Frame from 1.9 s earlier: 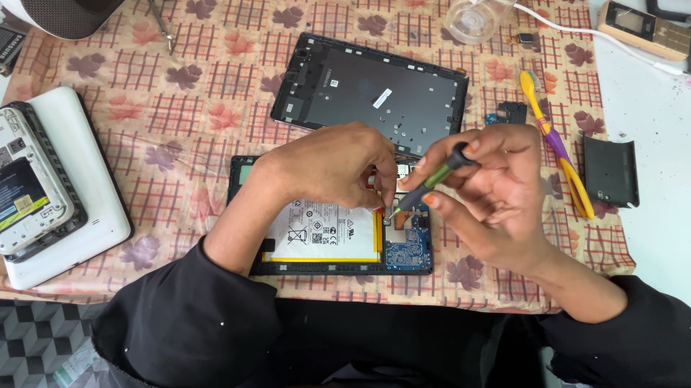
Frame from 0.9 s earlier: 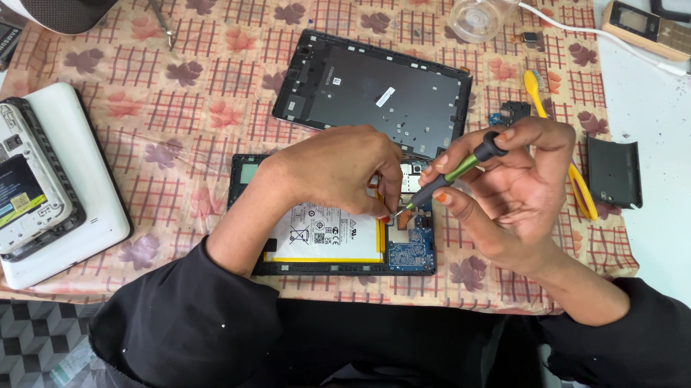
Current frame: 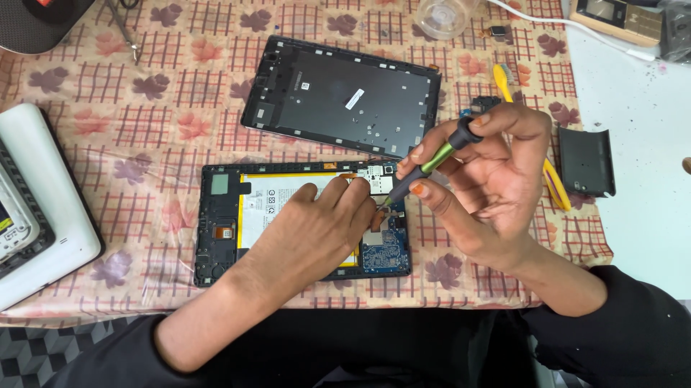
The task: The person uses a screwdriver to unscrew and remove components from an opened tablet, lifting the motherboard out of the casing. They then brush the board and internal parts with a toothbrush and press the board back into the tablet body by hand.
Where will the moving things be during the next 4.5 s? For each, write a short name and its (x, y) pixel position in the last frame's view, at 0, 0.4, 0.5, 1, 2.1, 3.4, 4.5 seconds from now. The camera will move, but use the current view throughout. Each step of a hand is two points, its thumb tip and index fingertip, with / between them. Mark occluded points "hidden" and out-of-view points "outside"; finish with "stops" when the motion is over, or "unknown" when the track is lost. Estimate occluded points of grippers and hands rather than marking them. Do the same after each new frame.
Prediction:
black and green screwdriver: (429, 167) (432, 165) (431, 166) (432, 161) (434, 158) (465, 125) (425, 147)
left hand: (351, 224)/(354, 203) (340, 224)/(348, 206) (354, 226)/(353, 209) (359, 220)/(339, 212) (347, 223)/(354, 209) (346, 167)/(334, 170) (356, 141)/(355, 136)
right hand: (420, 183)/(476, 135) (422, 183)/(481, 134) (421, 184)/(478, 133) (421, 176)/(481, 130) (426, 176)/(483, 127) (450, 137)/(526, 83) (416, 161)/(460, 115)

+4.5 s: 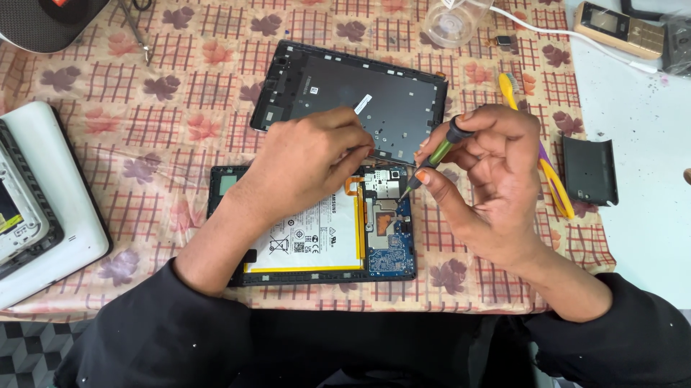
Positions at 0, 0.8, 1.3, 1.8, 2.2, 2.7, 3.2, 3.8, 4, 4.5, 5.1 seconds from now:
black and green screwdriver: (434, 161) (433, 163) (434, 165) (432, 163) (437, 163) (435, 162) (435, 155) (436, 159) (437, 161) (453, 149) (491, 117)
left hand: (365, 152)/(364, 147) (391, 212)/(391, 197) (387, 206)/(390, 193) (388, 204)/(392, 194) (388, 210)/(391, 199) (391, 206)/(395, 194) (390, 202)/(392, 192) (392, 207)/(392, 197) (391, 209)/(394, 198) (388, 201)/(388, 193) (367, 167)/(374, 127)
right hand: (424, 174)/(468, 131) (424, 173)/(458, 122) (428, 184)/(462, 132) (424, 183)/(456, 125) (436, 177)/(468, 130) (436, 171)/(468, 127) (431, 168)/(466, 119) (432, 178)/(469, 133) (431, 176)/(475, 128) (446, 161)/(504, 107) (475, 131)/(552, 71)

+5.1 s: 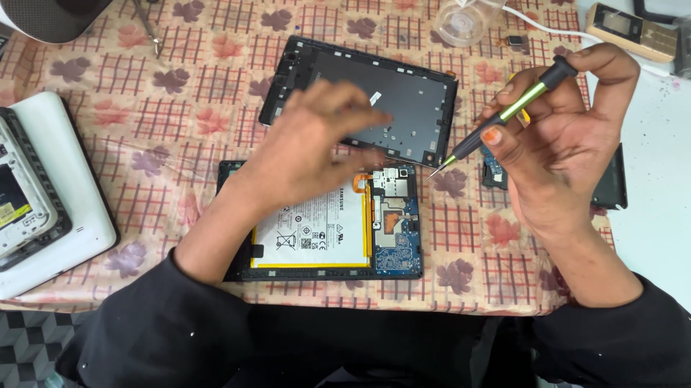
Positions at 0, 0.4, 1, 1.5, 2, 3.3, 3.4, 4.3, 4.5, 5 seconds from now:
black and green screwdriver: (502, 115) (499, 120) (472, 159) (451, 264) (429, 283) (527, 340) (519, 322) (569, 239) (536, 226) (519, 226)
silver and black shield module: (394, 183) (394, 183) (394, 183) (394, 183) (391, 186) (400, 170) (412, 186) (550, 214) (532, 201) (533, 203)
left hand: (374, 164)/(382, 123) (378, 239)/(367, 161) (384, 188)/(365, 164) (389, 174)/(365, 172) (393, 174)/(368, 173) (390, 169)/(391, 166) (402, 189)/(408, 188) (377, 195)/(374, 185) (394, 194)/(401, 166) (404, 183)/(393, 177)
right hand: (486, 129)/(566, 69) (484, 133)/(558, 79) (458, 164)/(523, 101) (426, 283)/(455, 270) (421, 301)/(442, 313) (488, 302)/(505, 316) (468, 299)/(491, 280) (547, 216)/(551, 215) (513, 214)/(520, 213) (500, 214)/(514, 215)

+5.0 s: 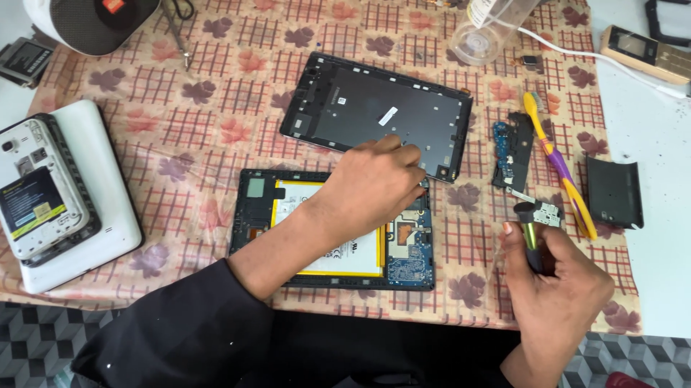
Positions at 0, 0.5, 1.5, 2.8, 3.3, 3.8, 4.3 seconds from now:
black and green screwdriver: (531, 241) (528, 250) (527, 251) (528, 252) (530, 252) (517, 318) (519, 210)
left hand: (414, 194)/(404, 188) (411, 193)/(406, 188) (418, 194)/(413, 185) (404, 200)/(433, 184) (418, 193)/(427, 173) (394, 189)/(387, 188) (396, 274)/(415, 208)
right hand: (511, 228)/(527, 230) (505, 231)/(526, 239) (505, 235)/(521, 240) (505, 238)/(524, 243) (506, 240)/(520, 241) (498, 301)/(483, 294) (515, 202)/(497, 218)

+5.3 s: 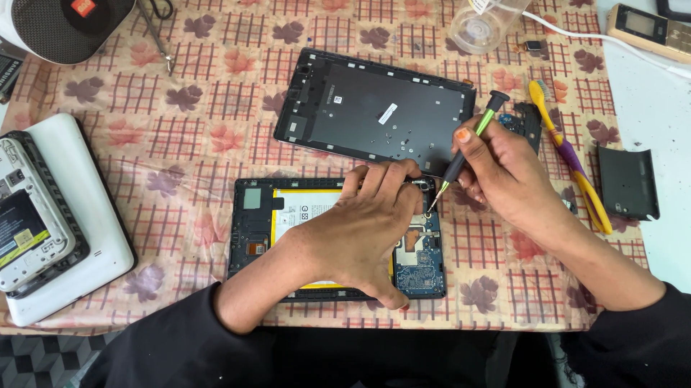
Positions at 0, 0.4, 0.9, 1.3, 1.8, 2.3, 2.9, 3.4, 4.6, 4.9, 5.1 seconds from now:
black and green screwdriver: (470, 145) (478, 142) (488, 143) (495, 146) (455, 203) (449, 200) (450, 201) (450, 200) (486, 187) (681, 115) (642, 120)
blue tablet motherboard: (419, 246) (419, 246) (419, 246) (419, 246) (420, 244) (420, 243) (419, 243) (420, 244) (455, 236) (608, 188) (599, 174)
left hand: (393, 307)/(406, 202) (392, 310)/(406, 204) (401, 306)/(420, 202) (397, 304)/(432, 187) (399, 301)/(412, 181) (389, 235)/(386, 220) (388, 236)/(393, 217) (393, 237)/(383, 239) (382, 230)/(379, 220) (392, 244)/(394, 224) (393, 243)/(384, 223)
right hand: (461, 135)/(454, 152) (472, 128)/(465, 154) (484, 127)/(472, 153) (489, 147)/(483, 181) (435, 239)/(457, 226) (434, 239)/(446, 227) (434, 243)/(452, 229) (433, 242)/(451, 229) (463, 219)/(483, 213) (581, 141)/(580, 145) (595, 142)/(611, 147)

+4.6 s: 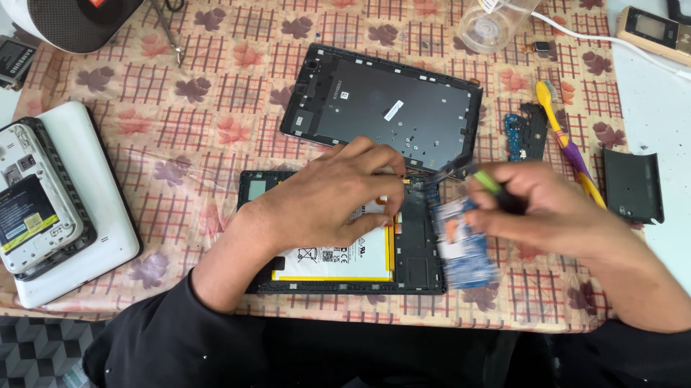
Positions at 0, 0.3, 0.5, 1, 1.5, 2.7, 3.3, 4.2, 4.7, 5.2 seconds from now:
black and green screwdriver: (491, 184) outside (652, 122) (540, 176) (571, 124) (549, 156) stops
blue tablet motherboard: (459, 233) (614, 190) (606, 175) (499, 205) (500, 206) (480, 217) (477, 237) (474, 243) stops
yellow and purple toothbrush: (574, 156) (574, 156) (574, 156) (574, 156) (574, 156) (627, 207) (598, 298) (548, 271) (547, 260) (532, 300)
left hand: (386, 226)/(383, 215) (395, 239)/(398, 219) (396, 238)/(388, 219) (402, 235)/(382, 219) (406, 227)/(393, 208) (496, 324)/(481, 269) (462, 303)/(472, 289) (464, 318)/(451, 294) (464, 322)/(448, 294) (460, 323)/(445, 293)
right hand: (467, 218)/(488, 211) (588, 143)/(588, 147) (603, 145)/(619, 150) (525, 206)/(532, 195) (560, 135)/(584, 99) (604, 227)/(592, 199) (604, 326)/(599, 276) (574, 296)/(569, 272) (576, 285)/(566, 265) (567, 325)/(562, 311)

